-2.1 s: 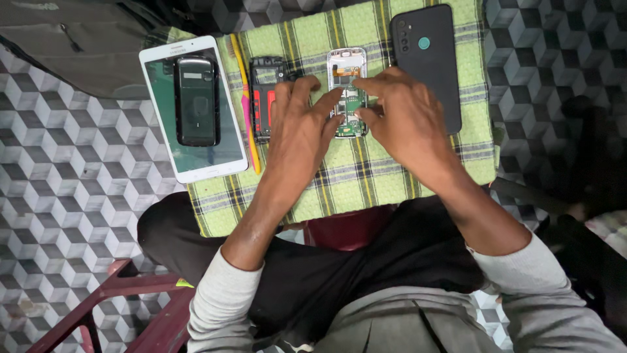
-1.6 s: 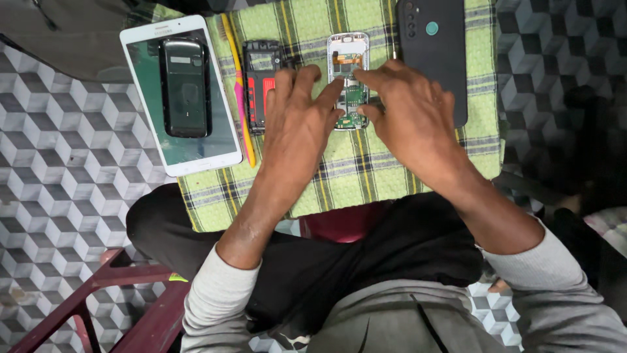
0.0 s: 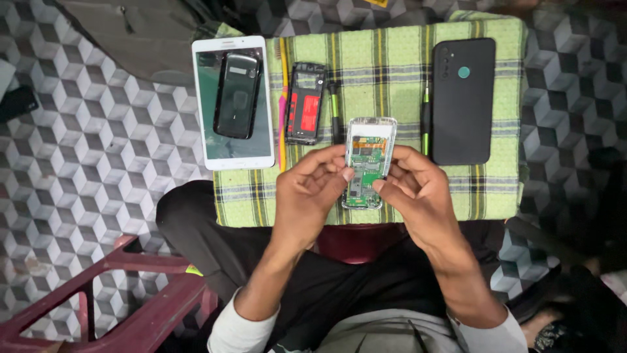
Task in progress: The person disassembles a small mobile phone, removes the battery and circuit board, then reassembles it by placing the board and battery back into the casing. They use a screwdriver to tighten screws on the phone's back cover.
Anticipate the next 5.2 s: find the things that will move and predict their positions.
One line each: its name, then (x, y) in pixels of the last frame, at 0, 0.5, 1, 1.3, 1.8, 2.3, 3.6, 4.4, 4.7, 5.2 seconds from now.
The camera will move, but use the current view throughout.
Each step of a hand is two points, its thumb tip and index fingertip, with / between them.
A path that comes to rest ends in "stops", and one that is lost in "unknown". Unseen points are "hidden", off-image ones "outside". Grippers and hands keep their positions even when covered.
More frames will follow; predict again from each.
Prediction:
opened white phone body with green circuit board: (367, 163) (368, 172) (371, 170) (374, 170) (377, 169) (380, 168) (395, 163) stops
left hand: (350, 176)/(347, 150) (355, 186)/(349, 161) (356, 186)/(351, 158) (356, 186)/(351, 156) (333, 177)/(345, 161) (331, 185)/(348, 167) (370, 200)/(365, 194) (373, 201)/(365, 194) (376, 200)/(365, 197) (366, 194)/(357, 188)
right hand: (376, 187)/(376, 157) (372, 184)/(366, 158) (374, 180)/(364, 160) (377, 180)/(366, 154) (381, 177)/(367, 149) (382, 175)/(371, 150) (393, 170)/(382, 144) (388, 174)/(380, 147) stops

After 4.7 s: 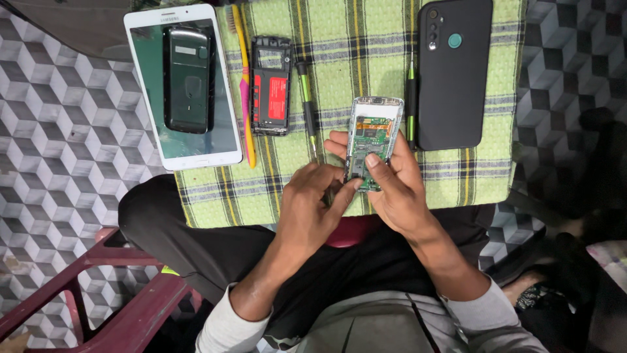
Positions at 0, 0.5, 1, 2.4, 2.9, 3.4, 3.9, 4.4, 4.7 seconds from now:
opened white phone body with green circuit board: (372, 144) (373, 145) (350, 165) stops
left hand: (357, 185)/(345, 181) (346, 179)/(336, 171) (332, 162)/(322, 132) (327, 158)/(327, 141) stops
right hand: (371, 155)/(361, 122) (371, 157)/(360, 125) (352, 178)/(340, 145) stops

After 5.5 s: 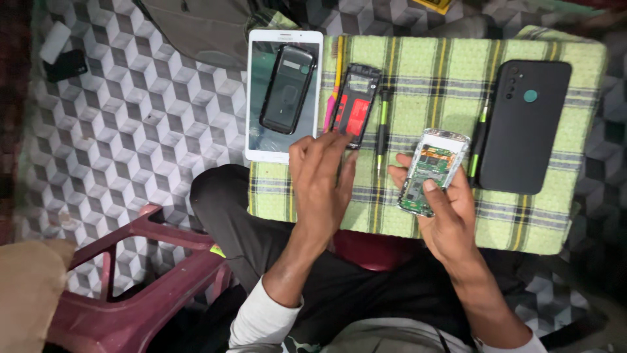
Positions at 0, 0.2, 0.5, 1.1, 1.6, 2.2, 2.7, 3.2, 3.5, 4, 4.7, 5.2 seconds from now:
opened white phone body with green circuit board: (432, 172) (432, 172) (430, 172) (432, 172) (431, 171) (429, 169) (432, 170) (433, 168) (434, 169) (431, 169) (427, 170) (419, 163)
black phone back housing with red label: (356, 105) (356, 105) (355, 102) (345, 99) (337, 96) (363, 115) (356, 131) (332, 147) (328, 153) (335, 164) (371, 179) (401, 182)
left hand: (350, 158)/(347, 135) (361, 158)/(356, 132) (362, 148)/(356, 128) (327, 138)/(323, 118) (324, 139)/(320, 111) (338, 149)/(338, 120) (330, 147)/(349, 127) (329, 151)/(357, 146) (303, 149)/(366, 164) (296, 148)/(358, 152) (357, 168)/(383, 140) (419, 186)/(393, 147)
right hand: (426, 181)/(426, 150) (425, 181)/(427, 147) (425, 180)/(423, 148) (429, 178)/(424, 146) (427, 179)/(423, 147) (431, 175)/(421, 145) (431, 177)/(426, 144) (432, 176)/(428, 144) (432, 176)/(429, 144) (429, 177)/(426, 147) (423, 180)/(423, 146) (416, 184)/(408, 158)

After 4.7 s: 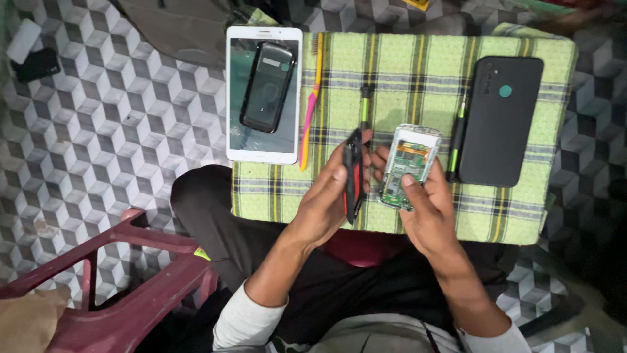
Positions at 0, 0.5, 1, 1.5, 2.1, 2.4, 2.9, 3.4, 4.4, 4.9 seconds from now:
opened white phone body with green circuit board: (409, 167) (400, 160) (402, 166) (406, 163) (406, 166) (404, 166) (406, 169) (404, 167) (400, 168) (386, 168)
black phone back housing with red label: (354, 176) (383, 179) (386, 180) (387, 178) (384, 175) (384, 173) stops
left hand: (339, 166)/(365, 138) (401, 182)/(374, 143) (386, 169)/(372, 140) (374, 177)/(373, 144) (370, 178)/(368, 144) (370, 176)/(365, 142) (373, 175)/(366, 141) (371, 174)/(363, 140) (371, 172)/(363, 149) (375, 172)/(369, 156)
right hand: (405, 176)/(404, 143) (398, 180)/(390, 155) (395, 180)/(386, 151) (396, 176)/(387, 148) (400, 178)/(382, 154) stops

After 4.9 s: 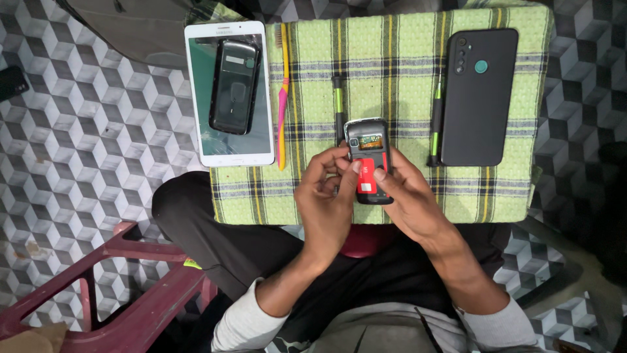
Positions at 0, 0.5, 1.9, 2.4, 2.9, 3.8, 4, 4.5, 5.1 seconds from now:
opened white phone body with green circuit board: (368, 160) (369, 161) (380, 163) (368, 162) (369, 165) (359, 170) (358, 176) (352, 197) (350, 194)
black phone back housing with red label: (370, 162) (370, 162) (380, 163) (367, 161) (365, 165) (353, 177) (353, 182) (351, 202) (350, 200)
left hand: (357, 166)/(349, 149) (363, 171)/(347, 140) (369, 187)/(362, 150) (357, 176)/(351, 143) (354, 180)/(358, 153) (352, 195)/(348, 170) (351, 199)/(347, 175) (347, 207)/(340, 166) (346, 193)/(342, 177)
right hand: (378, 173)/(364, 145) (383, 170)/(364, 145) (392, 178)/(375, 147) (397, 174)/(365, 143) (395, 186)/(367, 139) (372, 202)/(385, 163) (376, 208)/(389, 167) (366, 223)/(366, 190) (366, 220)/(363, 189)

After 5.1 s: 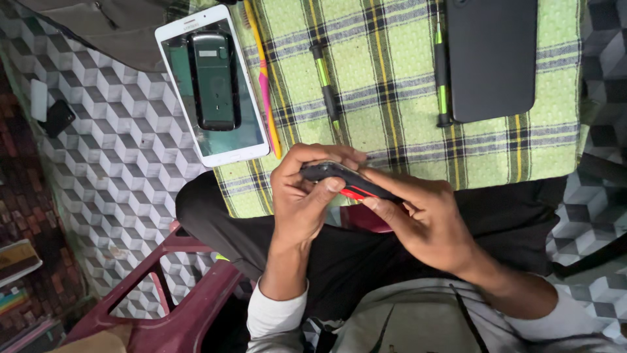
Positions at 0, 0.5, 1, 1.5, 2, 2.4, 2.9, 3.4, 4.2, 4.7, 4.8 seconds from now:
opened white phone body with green circuit board: (348, 176) (346, 178) (356, 174) (366, 170) (367, 172) (371, 171) (366, 179) (368, 181) (374, 147) stops
black phone back housing with red label: (349, 182) (346, 183) (355, 178) (365, 172) (366, 173) (374, 173) (371, 184) (373, 184) (376, 147) stops
left hand: (338, 178)/(335, 160) (336, 169)/(343, 154) (335, 160)/(340, 143) (324, 155)/(347, 128) (326, 154)/(353, 127) (346, 170)/(354, 146) (354, 185)/(359, 162) (357, 180)/(366, 166) (363, 157)/(376, 138) (370, 162)/(378, 145) (371, 160)/(379, 146)
right hand: (373, 200)/(365, 168) (373, 200)/(362, 168) (363, 191)/(355, 167) (373, 184)/(364, 160) (381, 186)/(372, 164) (390, 186)/(382, 154) (385, 191)/(380, 171) (388, 193)/(385, 162) (404, 147)/(378, 130) stops

